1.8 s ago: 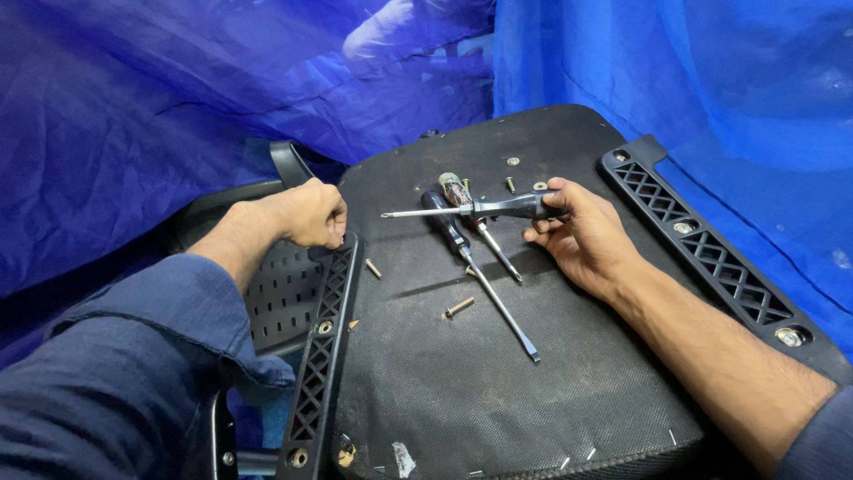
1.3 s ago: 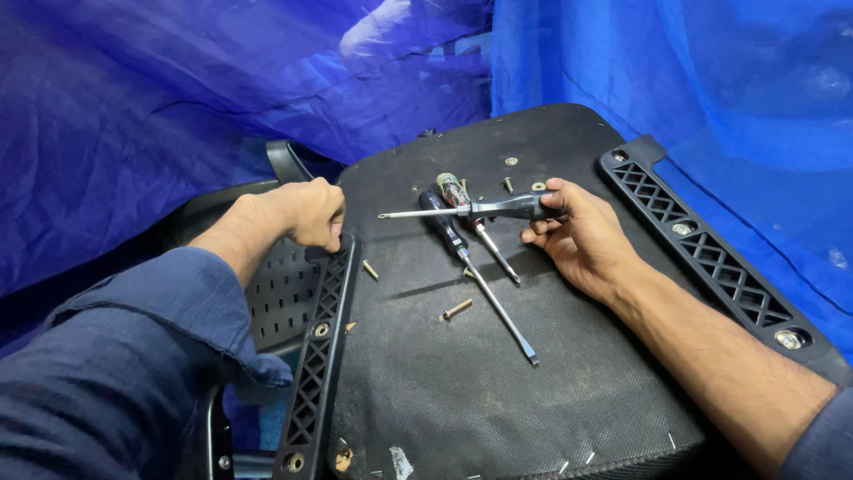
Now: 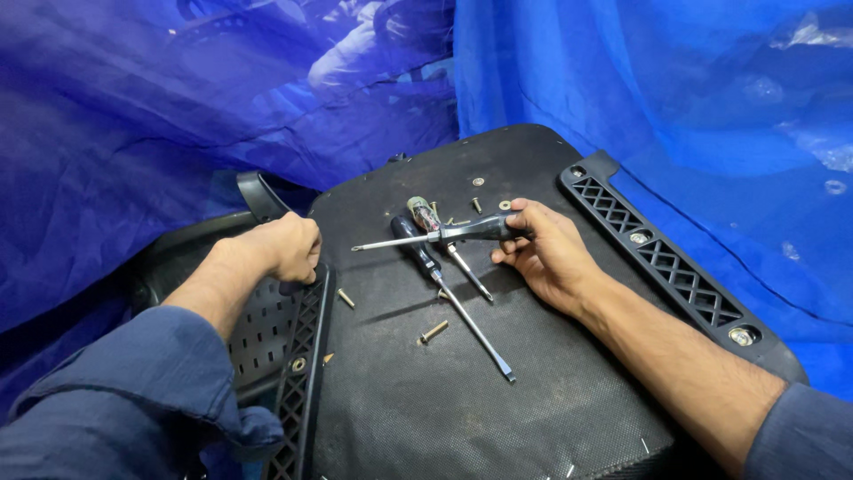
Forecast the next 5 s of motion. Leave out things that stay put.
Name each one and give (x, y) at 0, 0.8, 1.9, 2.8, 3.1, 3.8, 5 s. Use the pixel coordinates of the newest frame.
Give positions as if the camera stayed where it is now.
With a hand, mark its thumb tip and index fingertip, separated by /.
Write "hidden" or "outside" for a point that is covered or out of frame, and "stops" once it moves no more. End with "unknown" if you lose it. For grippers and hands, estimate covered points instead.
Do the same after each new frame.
left hand: (307, 280)/(302, 269) (307, 283)/(300, 265) (321, 271)/(297, 275) (316, 265)/(305, 255) stops

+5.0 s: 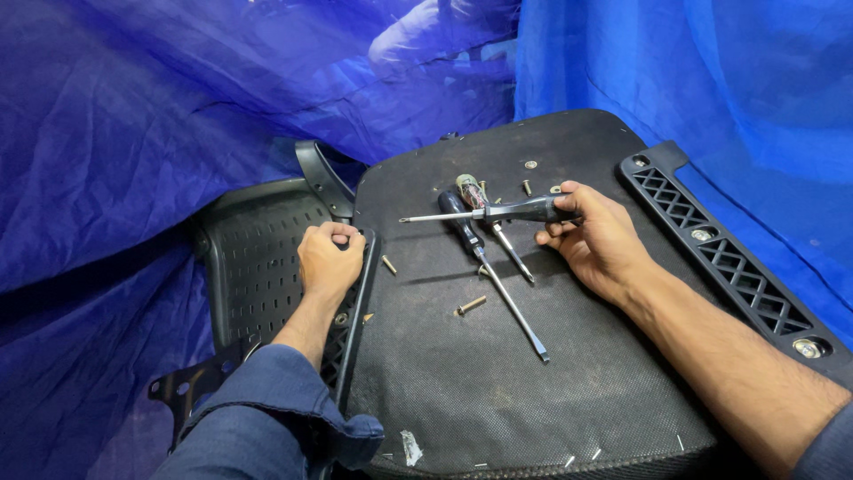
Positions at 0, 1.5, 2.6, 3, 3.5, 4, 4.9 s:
left hand: (357, 237)/(352, 235) (361, 233)/(358, 221) (349, 246)/(356, 223) (353, 240)/(356, 223) (367, 226)/(354, 229) (368, 216)/(345, 219) (366, 224)/(357, 218)

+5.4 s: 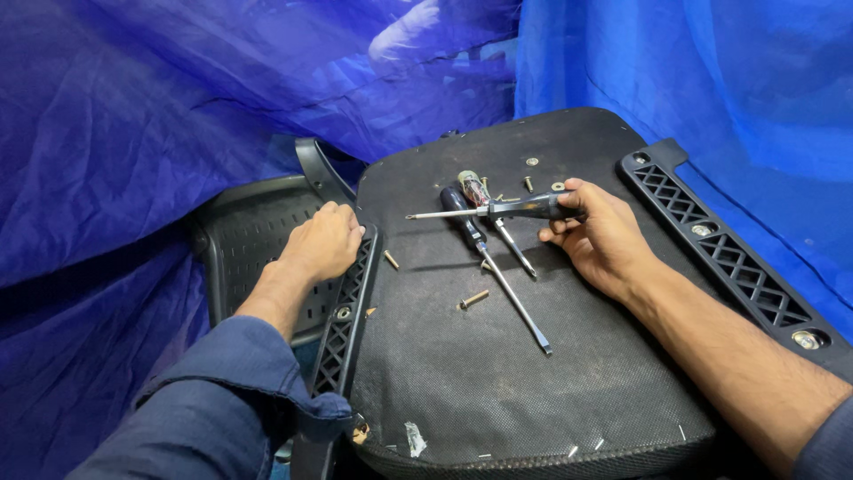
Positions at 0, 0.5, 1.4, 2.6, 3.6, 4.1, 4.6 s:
left hand: (360, 229)/(350, 232) (358, 227)/(355, 225) (340, 240)/(363, 222) (361, 234)/(354, 227) (428, 246)/(412, 253) (380, 236)/(325, 241) (380, 272)/(340, 284)

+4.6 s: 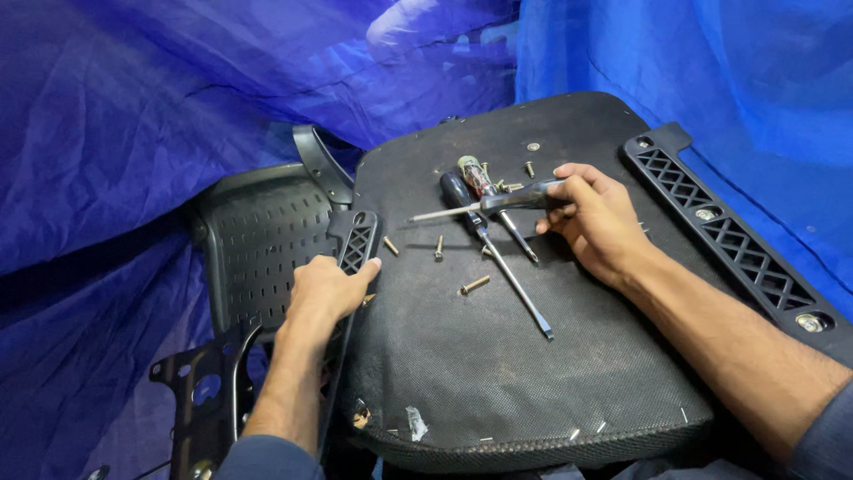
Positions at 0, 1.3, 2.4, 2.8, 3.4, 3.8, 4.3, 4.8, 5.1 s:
black-handled Phillips screwdriver: (496, 203) (517, 199) (508, 219) stops
black plastic lattice armrest: (340, 309) (326, 311) (332, 310) (336, 312) (315, 324) (303, 332) (315, 352) (337, 366) (346, 360)
brass-coloured bolt: (391, 245) (418, 255) hidden hidden hidden (425, 213) stops
left hand: (375, 265)/(336, 278) (418, 268)/(402, 259) (393, 268)/(388, 250) (376, 301)/(327, 306) (350, 319)/(329, 344) (333, 331)/(313, 356) (339, 348)/(311, 378) (362, 374)/(327, 386) (374, 375)/(347, 385)
right hand: (556, 186)/(556, 174) (567, 205)/(578, 199) (416, 276)/(419, 256) (423, 262)/(428, 251) (445, 263)/(450, 256) (475, 237)/(480, 227) (447, 221)/(445, 201) (473, 212)/(476, 189) (529, 224)/(545, 202)

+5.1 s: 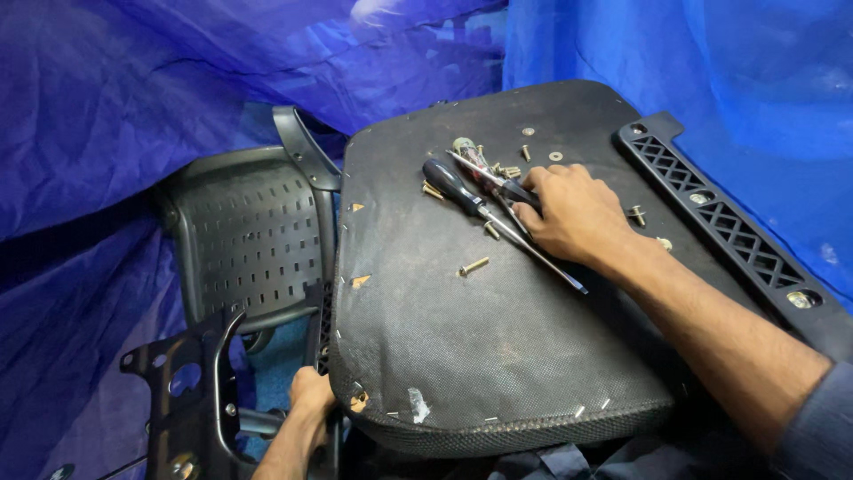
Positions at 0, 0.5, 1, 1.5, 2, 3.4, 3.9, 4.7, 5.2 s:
black-handled Phillips screwdriver: (512, 191) (512, 192) (511, 191) (502, 190) (483, 184) (476, 184) (544, 145) outside outside
black plastic lattice armrest: (321, 356) (321, 335) (233, 216) (258, 278) (304, 317) (300, 375) stops
left hand: (352, 370)/(322, 382) (346, 342)/(325, 343) (267, 193)/(250, 233) (302, 274)/(299, 287) (338, 322)/(324, 331) (332, 332)/(335, 338) (376, 192)/(339, 179) (736, 286)/(716, 207) (767, 316)/(763, 293)
right hand: (518, 210)/(531, 190) (523, 205)/(544, 201) (519, 209)/(538, 202) (524, 209)/(538, 198) (525, 205)/(536, 194) (525, 210)/(534, 194) (567, 174)/(580, 155) outside outside

